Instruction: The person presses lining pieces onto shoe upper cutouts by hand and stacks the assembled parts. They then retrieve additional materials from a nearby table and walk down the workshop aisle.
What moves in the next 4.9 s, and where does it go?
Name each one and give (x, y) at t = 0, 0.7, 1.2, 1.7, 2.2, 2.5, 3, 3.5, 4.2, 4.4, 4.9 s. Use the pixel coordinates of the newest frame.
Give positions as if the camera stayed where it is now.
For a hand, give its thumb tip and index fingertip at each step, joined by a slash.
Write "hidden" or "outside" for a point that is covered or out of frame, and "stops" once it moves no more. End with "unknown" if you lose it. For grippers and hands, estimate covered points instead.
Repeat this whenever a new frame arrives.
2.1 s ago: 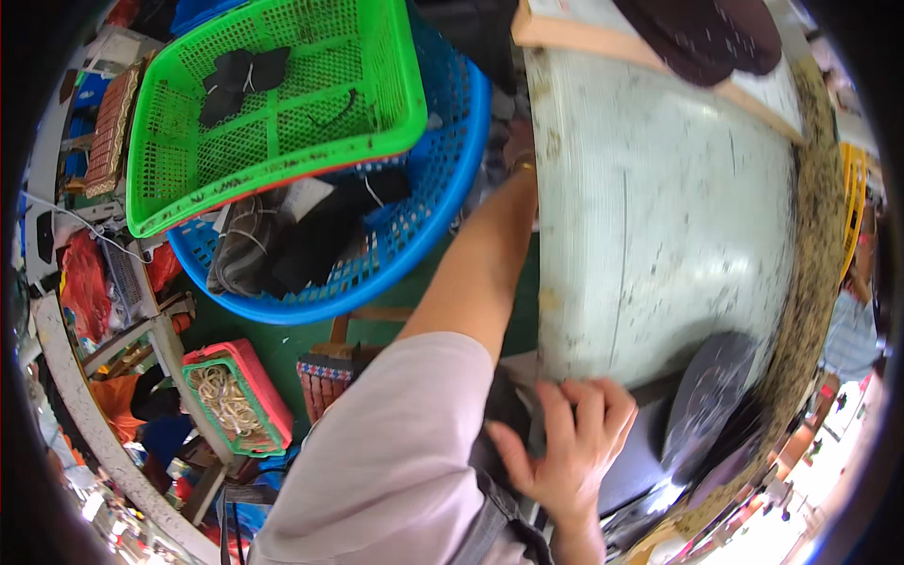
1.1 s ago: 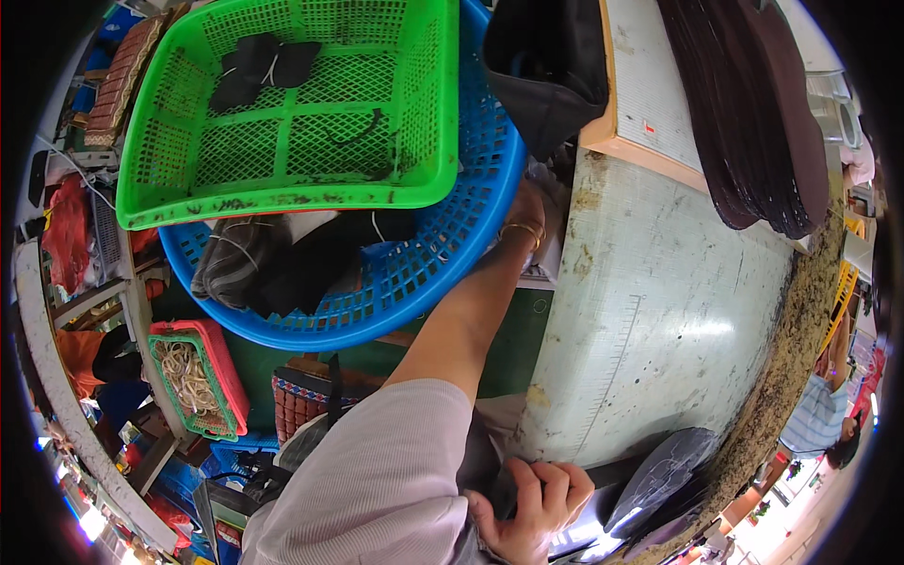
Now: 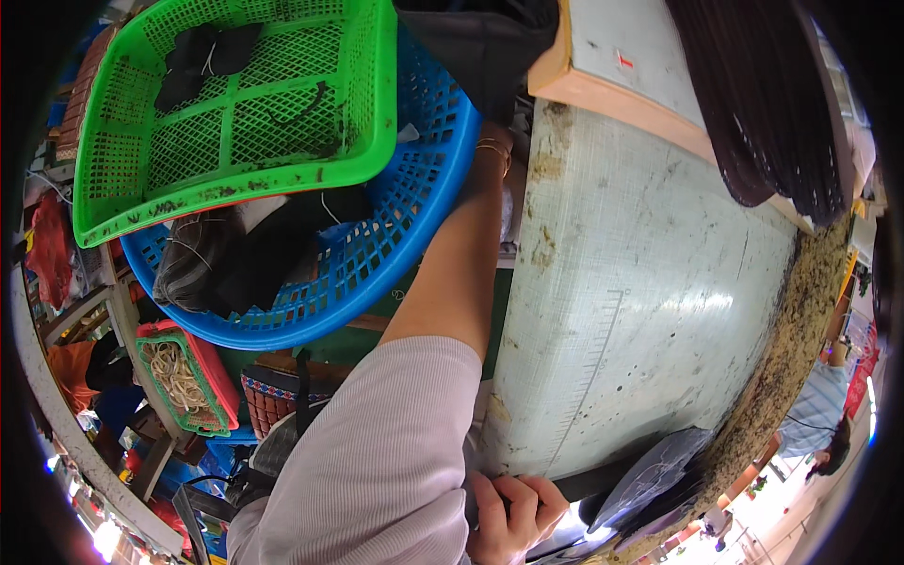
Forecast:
left hand: (455, 135)/(447, 128) (327, 292)/(321, 282) (366, 274)/(372, 260) (390, 533)/(405, 523) outside outside outside outside outside outside outside
right hand: (457, 507)/(479, 476) (472, 501)/(483, 477) (438, 487)/(479, 474) outside outside outside outside outside outside outside (380, 559)/(377, 554)

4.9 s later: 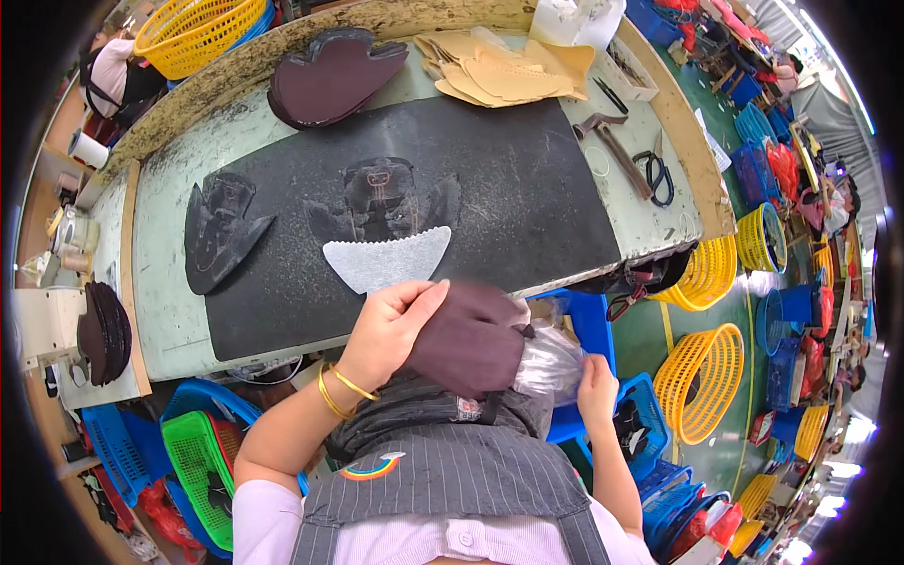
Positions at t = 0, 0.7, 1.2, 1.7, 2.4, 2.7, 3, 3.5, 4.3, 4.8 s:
maroon lining piece: (469, 336) (477, 337) (450, 339) (385, 213) (387, 237) (382, 230) (394, 232) (388, 232) (384, 241) (384, 241)
left hand: (435, 288)/(448, 298) (426, 387)/(424, 380) (399, 336)/(413, 324) (322, 206)/(328, 207) (338, 247)/(335, 245) (327, 241)/(305, 218) (392, 244)/(401, 222) (381, 303)/(380, 261) (352, 303)/(362, 288) (329, 311)/(341, 292)
right hand: (587, 361)/(585, 363) (544, 295)/(486, 288) (572, 297)/(533, 288) (444, 197)/(438, 195) (440, 232)/(436, 224) (437, 230)/(432, 222) (442, 224)/(442, 220) (475, 215)/(477, 203) (453, 296)/(430, 283) (374, 286)/(338, 247)

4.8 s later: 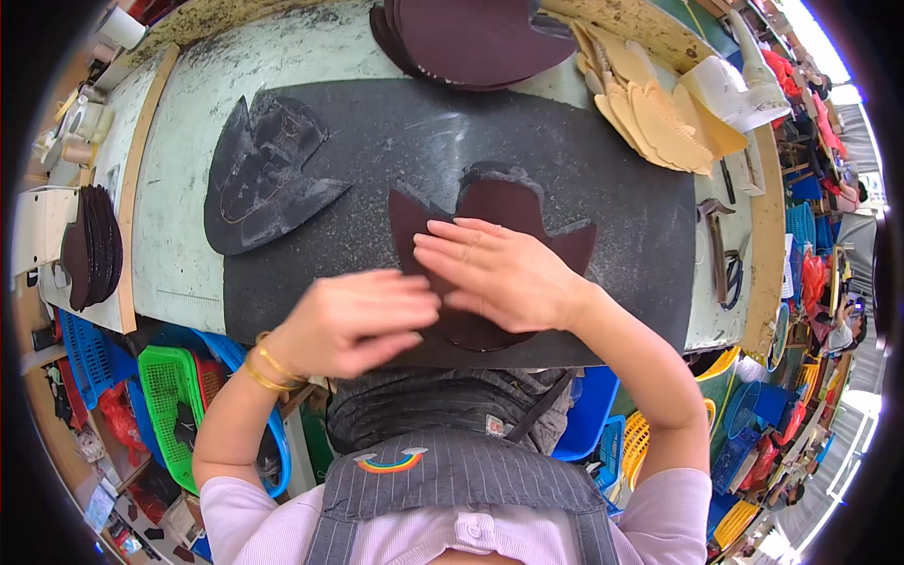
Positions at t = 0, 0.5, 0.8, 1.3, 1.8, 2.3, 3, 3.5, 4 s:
black shoe upper cutout: (268, 172) (264, 174) (270, 186) (489, 229) (463, 233) (471, 234) (471, 234) (471, 234) hidden
white serrated toe reinforcement: hidden hidden hidden hidden hidden hidden hidden (728, 176) (675, 544)
tan backing paper: hidden hidden hidden hidden hidden hidden (552, 85) (673, 134) (665, 485)
left hand: (393, 331)/(417, 316) (244, 251)/(243, 197) (235, 250)/(237, 227) (467, 304)/(497, 277) (417, 312)/(464, 280) (462, 355)/(491, 303) (457, 306)/(473, 275) (719, 249)/(698, 206) (674, 547)/(679, 526)
right hand: (459, 319)/(427, 257) (486, 360)/(461, 292) (475, 226)/(499, 158) (517, 326)/(533, 305) (505, 337)/(518, 324) (700, 239)/(706, 241) (575, 122)/(576, 126) (689, 210)/(703, 204) (664, 556)/(678, 555)

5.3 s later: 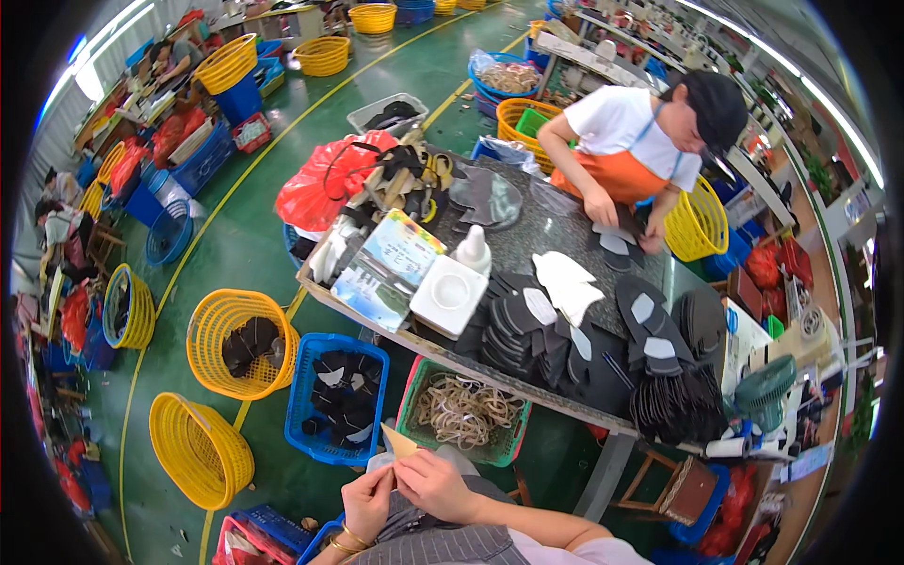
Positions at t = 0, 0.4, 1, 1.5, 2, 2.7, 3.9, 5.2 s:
white serrated toe reinforcement: (397, 448) (361, 393) (252, 351) (288, 363) (301, 386) (333, 370) (332, 338) (449, 425)
tan backing paper: (401, 444) (405, 417) (360, 419) (293, 307) (293, 307) (293, 307) (293, 307) hidden
colorful booklet: (387, 268) (387, 268) (387, 268) (407, 282) (416, 294) (409, 255) (403, 256) (387, 271)
bundle of gray fabric pieces: hidden hidden hidden (388, 255) (420, 246) (378, 312) (372, 251) hidden
left hand: (388, 473)/(391, 465) (389, 420)/(393, 415) (227, 348)/(233, 349) (257, 355)/(262, 356) (291, 341)/(297, 342) (376, 334)/(376, 286) (340, 273)/(343, 277) (395, 432)/(414, 434)
right hand: (398, 484)/(395, 470) (413, 406)/(407, 405) (385, 387)/(392, 376) (403, 253)/(405, 246) (445, 252)/(445, 245) (398, 316)/(393, 300) (368, 310)/(378, 284) (445, 470)/(454, 458)

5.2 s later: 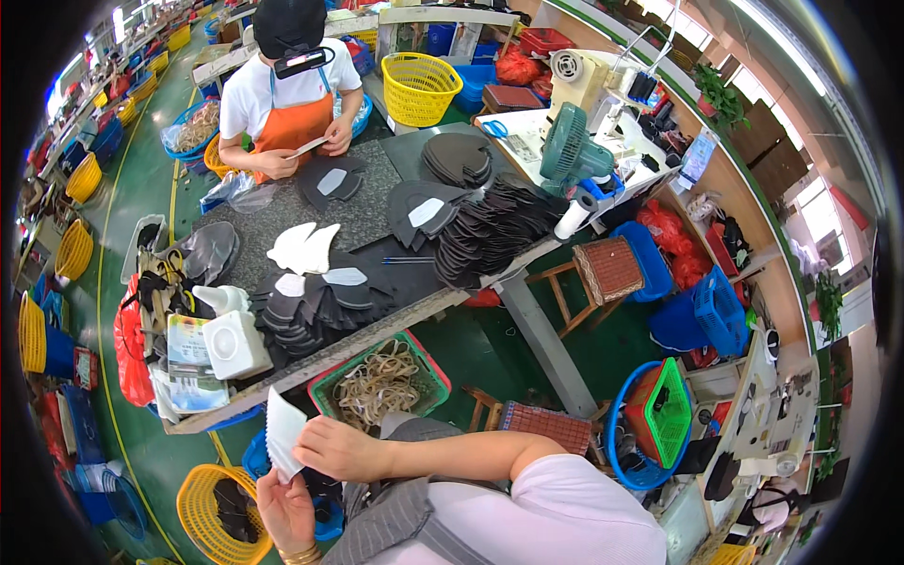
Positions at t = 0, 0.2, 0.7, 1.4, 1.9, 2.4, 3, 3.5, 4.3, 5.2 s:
white serrated toe reinforcement: (284, 435) (302, 468) (335, 564) outside outside outside outside stops
left hand: (269, 471)/(278, 461) (270, 518)/(285, 502) outside/(366, 564) outside outside outside outside outside outside outside
right hand: (313, 467)/(302, 455) (327, 480)/(317, 471) (343, 560)/(334, 551) outside outside outside outside outside outside outside

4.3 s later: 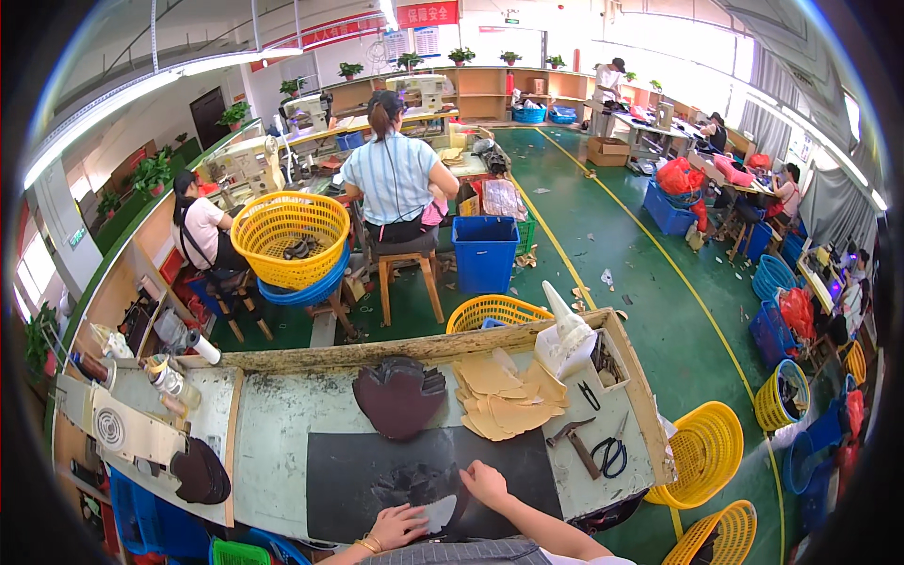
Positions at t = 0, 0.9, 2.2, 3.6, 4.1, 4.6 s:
maroon lining piece: (400, 400) (406, 409) (413, 420) (468, 337) (456, 326) (451, 324)
left hand: (423, 535)/(425, 517) (407, 453)/(402, 455) (416, 447)/(420, 434) (392, 501)/(401, 503) stops
right hand: (459, 475)/(471, 475) (439, 427)/(445, 428) (446, 431)/(442, 419) (488, 343)/(487, 344) (479, 339)/(475, 338) (477, 341)/(471, 339)

